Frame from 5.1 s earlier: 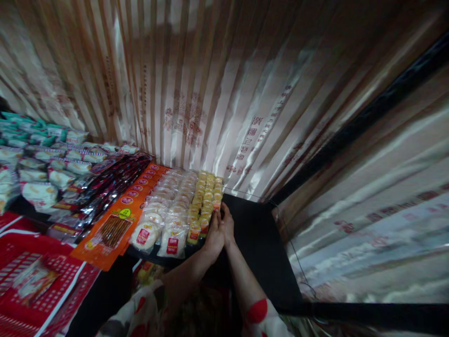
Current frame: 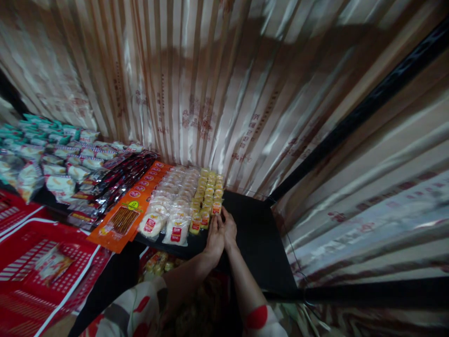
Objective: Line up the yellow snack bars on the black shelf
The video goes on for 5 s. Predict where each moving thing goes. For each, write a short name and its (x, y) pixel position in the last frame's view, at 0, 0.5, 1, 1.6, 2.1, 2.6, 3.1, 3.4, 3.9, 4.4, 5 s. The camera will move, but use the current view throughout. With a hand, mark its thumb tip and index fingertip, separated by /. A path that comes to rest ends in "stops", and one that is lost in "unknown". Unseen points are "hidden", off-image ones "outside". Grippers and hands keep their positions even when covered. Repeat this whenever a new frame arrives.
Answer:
yellow snack bar with red label: hidden hidden hidden hidden hidden hidden (159, 272) (160, 281) (202, 258) (221, 227) (217, 215)
right hand: (218, 214)/(220, 206) (218, 213)/(220, 209) (218, 213)/(227, 206) (178, 264)/(177, 254) (160, 281)/(154, 268) (162, 275)/(157, 266) (166, 279)/(160, 264) (159, 292)/(157, 274) (198, 267)/(199, 259) (220, 232)/(220, 228) (220, 221)/(222, 214)

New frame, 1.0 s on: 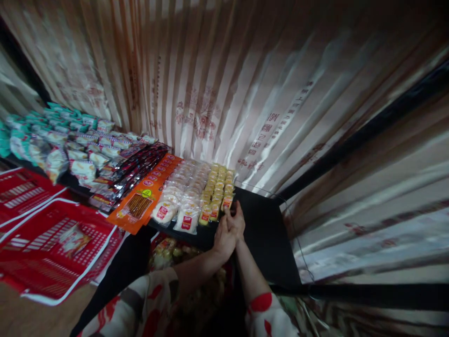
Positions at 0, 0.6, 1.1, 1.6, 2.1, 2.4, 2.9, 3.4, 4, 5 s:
yellow snack bar with red label: hidden hidden hidden hidden (169, 255) (171, 263) (211, 246) (230, 220) (227, 209) (225, 207)
left hand: (234, 227)/(228, 215) (179, 262)/(185, 257) (166, 255)/(168, 247) (163, 255)/(166, 249) (162, 258)/(165, 257) (166, 254)/(166, 261) (200, 253)/(203, 242) (229, 239)/(235, 235) (229, 227)/(230, 218) (230, 228)/(230, 216)
right hand: (227, 207)/(236, 201) (188, 250)/(187, 241) (170, 263)/(164, 252) (172, 259)/(167, 251) (176, 262)/(170, 249) (171, 272)/(169, 256) (208, 254)/(208, 247) (230, 225)/(229, 221) (229, 215)/(230, 208) (228, 216)/(233, 207)

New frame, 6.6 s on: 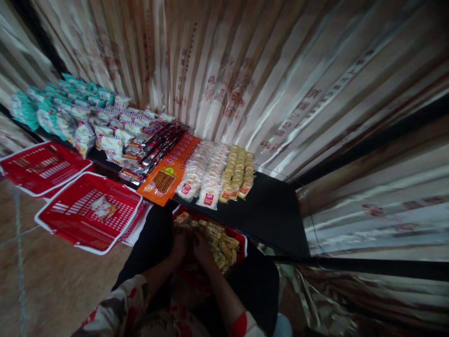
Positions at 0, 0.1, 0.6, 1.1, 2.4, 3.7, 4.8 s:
white round cake packet with red label: hidden hidden (199, 232) (199, 230) (209, 205) (209, 196) (210, 193)
left hand: (186, 235)/(190, 233) (186, 236)/(190, 234) (192, 226)/(194, 224) (191, 227)/(193, 223) (201, 218)/(208, 208) (203, 212)/(207, 202) (203, 209)/(208, 199)
right hand: (196, 240)/(190, 230) (197, 240)/(192, 229) (201, 235)/(200, 229) (208, 227)/(206, 229) (213, 209)/(214, 207) (213, 202)/(216, 201) (213, 200)/(216, 198)

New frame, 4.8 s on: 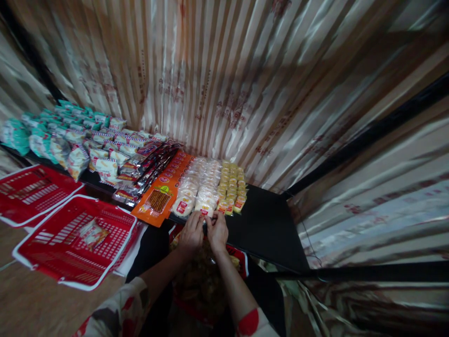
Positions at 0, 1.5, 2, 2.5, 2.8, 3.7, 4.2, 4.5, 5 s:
white round cake packet with red label: hidden hidden (185, 256) (181, 244) (186, 241) (186, 226) (183, 209) (184, 210) (186, 204)
left hand: (200, 227)/(203, 216) (180, 269)/(183, 267) (183, 245)/(185, 247) (178, 238)/(178, 238) (181, 235)/(182, 235) (178, 219)/(184, 212) (179, 217)/(177, 202) (181, 216)/(177, 202) (184, 212)/(179, 197)
right hand: (209, 216)/(212, 215) (193, 264)/(186, 258) (192, 251)/(191, 236) (178, 255)/(178, 237) (188, 246)/(187, 237) (189, 232)/(189, 234) (186, 216)/(185, 225) (193, 216)/(195, 225) (196, 205)/(194, 199)

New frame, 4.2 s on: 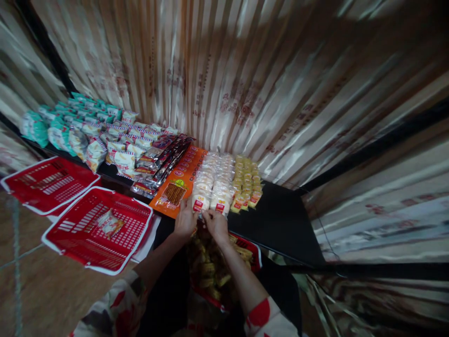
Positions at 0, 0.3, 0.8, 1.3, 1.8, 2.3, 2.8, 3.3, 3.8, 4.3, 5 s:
white round cake packet with red label: (199, 203) (201, 204) (202, 198) stops
left hand: (197, 211)/(194, 195) (198, 209)/(194, 196) (200, 205)/(196, 191) (200, 204)/(197, 191) (200, 204)/(197, 190) (201, 203)/(197, 188) (201, 201)/(198, 187) (202, 200)/(198, 187) (202, 201)/(198, 187) (202, 201)/(199, 188) (202, 202)/(200, 191)
right hand: (203, 210)/(202, 218) (210, 210)/(211, 219) (214, 200)/(211, 194) (204, 186)/(204, 177) (203, 184)/(203, 176) (219, 213)/(219, 200) (220, 212)/(216, 201) (221, 210)/(217, 201) (219, 209)/(217, 200) (223, 214)/(217, 202) (223, 217)/(215, 205)

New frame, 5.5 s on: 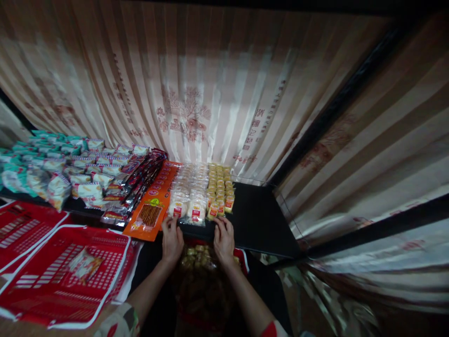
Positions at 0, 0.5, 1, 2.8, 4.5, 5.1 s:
yellow snack bar with red label: hidden hidden hidden hidden (237, 231) (240, 221)
left hand: (179, 228)/(180, 215) (196, 229)/(200, 217) (195, 228)/(199, 216) unknown
right hand: (218, 227)/(213, 218) (218, 220)/(214, 210) (216, 220)/(210, 210) (217, 269)/(209, 260) (247, 230)/(243, 225) (249, 227)/(247, 221)

